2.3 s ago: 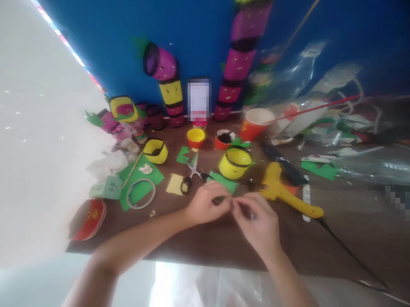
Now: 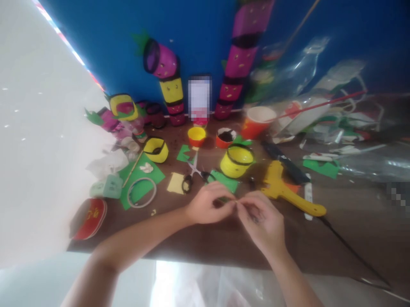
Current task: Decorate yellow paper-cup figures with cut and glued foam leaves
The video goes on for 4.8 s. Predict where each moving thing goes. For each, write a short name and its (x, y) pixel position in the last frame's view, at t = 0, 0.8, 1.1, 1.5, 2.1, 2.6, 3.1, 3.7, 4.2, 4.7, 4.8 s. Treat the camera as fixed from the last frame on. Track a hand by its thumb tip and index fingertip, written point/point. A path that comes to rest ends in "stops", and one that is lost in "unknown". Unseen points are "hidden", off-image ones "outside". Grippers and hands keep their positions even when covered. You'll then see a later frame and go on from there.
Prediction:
left hand: (235, 203)/(236, 203) (232, 202)/(233, 204) (234, 202)/(234, 203) (232, 202)/(233, 203) (232, 201)/(233, 202) (232, 202)/(234, 202) (230, 197)/(232, 201) (233, 197)/(237, 196) (229, 195)/(230, 197) stops
right hand: (237, 204)/(237, 206) (239, 203)/(238, 200) (239, 202)/(237, 199) (239, 203)/(235, 200) (239, 202)/(235, 198) (240, 202)/(234, 198) (240, 200)/(236, 201) (238, 201)/(235, 201) (240, 201)/(237, 200) (245, 201)/(242, 199) (244, 202)/(241, 200)

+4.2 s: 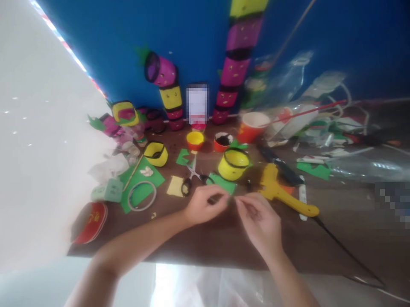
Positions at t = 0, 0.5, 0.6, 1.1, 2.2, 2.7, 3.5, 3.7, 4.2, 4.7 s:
small green foam leaf: (231, 197) (231, 197) (231, 197) (235, 200) stops
left hand: (227, 197)/(228, 199) (228, 196)/(226, 198) (227, 195)/(227, 197) (234, 199)/(233, 198) (237, 203)/(232, 206) (236, 201)/(232, 202) (235, 206)/(237, 201) (235, 207)/(240, 201) (232, 208)/(245, 202) (232, 205)/(238, 202)
right hand: (237, 202)/(234, 202) (242, 203)/(239, 201) (241, 203)/(238, 201) (240, 204)/(236, 201) (243, 207)/(239, 207) (245, 203)/(245, 196) (238, 207)/(234, 206) stops

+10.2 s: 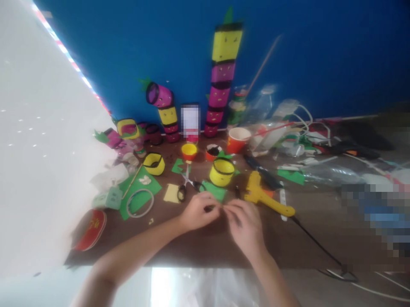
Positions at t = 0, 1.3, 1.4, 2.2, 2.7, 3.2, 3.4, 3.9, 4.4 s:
small green foam leaf: (222, 206) (223, 205) (223, 205) (223, 205) (224, 204) (219, 199) (212, 191) (202, 180) (203, 182)
left hand: (219, 207)/(222, 211) (222, 207)/(225, 210) (221, 207)/(224, 210) (222, 209)/(225, 209) (222, 207)/(224, 208) (218, 202)/(222, 199) (211, 194)/(215, 191) (201, 182)/(204, 183) (201, 182)/(203, 184)
right hand: (229, 209)/(224, 208) (228, 208)/(226, 208) (228, 209)/(225, 208) (228, 209)/(225, 208) (229, 208)/(226, 207) (226, 201)/(221, 203) (218, 190)/(213, 193) (206, 180)/(202, 183) (207, 184)/(202, 181)

